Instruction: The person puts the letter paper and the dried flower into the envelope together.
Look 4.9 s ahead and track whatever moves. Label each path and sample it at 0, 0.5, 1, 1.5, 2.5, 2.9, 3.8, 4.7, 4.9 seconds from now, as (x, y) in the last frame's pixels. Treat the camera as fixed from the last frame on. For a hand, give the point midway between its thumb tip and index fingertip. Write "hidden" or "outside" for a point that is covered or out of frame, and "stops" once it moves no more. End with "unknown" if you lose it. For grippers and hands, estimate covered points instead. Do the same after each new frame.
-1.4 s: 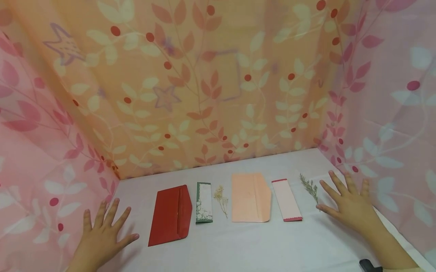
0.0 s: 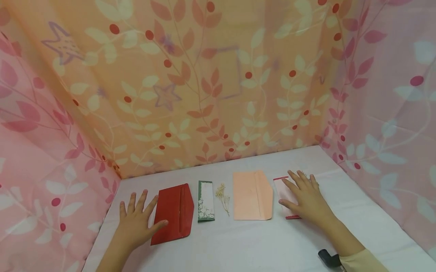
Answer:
left hand: (160, 210) (171, 210) (175, 211) (178, 212) (182, 217) stops
right hand: (282, 192) (268, 193) (252, 195) (239, 197) (217, 200) (212, 202) (207, 206) stops

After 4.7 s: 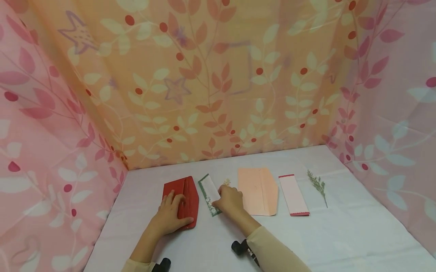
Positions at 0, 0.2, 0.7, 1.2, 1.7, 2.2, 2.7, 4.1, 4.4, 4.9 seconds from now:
green-bordered folded letter paper: (211, 194) (211, 194) (212, 195) (210, 192) (201, 194) (196, 197) (195, 196) (189, 197) stops
right hand: (215, 202) (214, 200) (218, 199) (217, 197) (205, 201) (202, 202) (202, 203) (192, 197) (193, 197) (189, 197)

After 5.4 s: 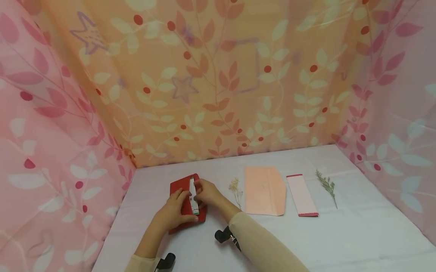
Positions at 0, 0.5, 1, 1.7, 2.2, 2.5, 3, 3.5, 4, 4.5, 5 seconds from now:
right hand: (192, 193) (192, 194) (191, 195) (191, 196) (190, 197) (189, 198) (192, 196) (198, 191) (221, 191) (233, 188) (239, 193)

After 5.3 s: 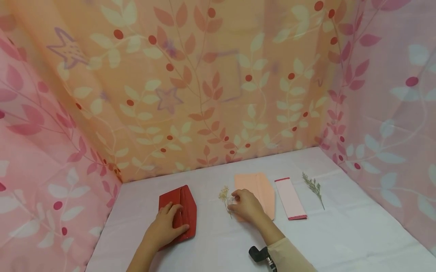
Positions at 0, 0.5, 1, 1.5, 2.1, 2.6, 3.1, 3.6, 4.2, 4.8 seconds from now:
pale yellow dried flower: (225, 199) (225, 199) (225, 199) (224, 198) (224, 198) (221, 200) (217, 204) (212, 198) (199, 193) (189, 197)
right hand: (229, 203) (228, 205) (227, 207) (229, 209) (229, 211) (228, 206) (223, 212) (215, 210) (197, 209) (185, 211)

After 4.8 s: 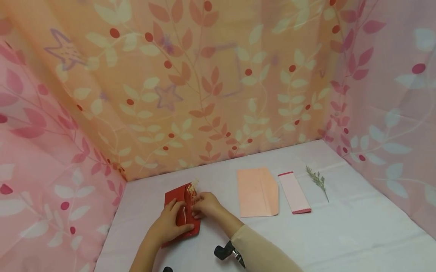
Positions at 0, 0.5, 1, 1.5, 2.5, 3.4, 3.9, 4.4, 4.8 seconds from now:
pale yellow dried flower: (193, 193) (190, 195) (188, 196) (185, 199) (183, 200) (181, 204) hidden hidden hidden
right hand: (189, 207) (188, 210) (186, 213) (185, 215) (181, 219) (179, 217) stops

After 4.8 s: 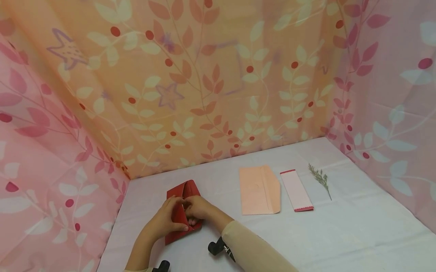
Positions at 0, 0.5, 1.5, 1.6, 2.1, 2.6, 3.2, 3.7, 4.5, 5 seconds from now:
left hand: (184, 215) (185, 215) (185, 215) (185, 215) (187, 216) (188, 218) (190, 219) (191, 220) (195, 212) (214, 206)
right hand: (182, 213) (182, 213) (181, 214) (180, 214) (185, 211) (196, 210) (198, 211) (200, 213) (228, 210) (251, 198)

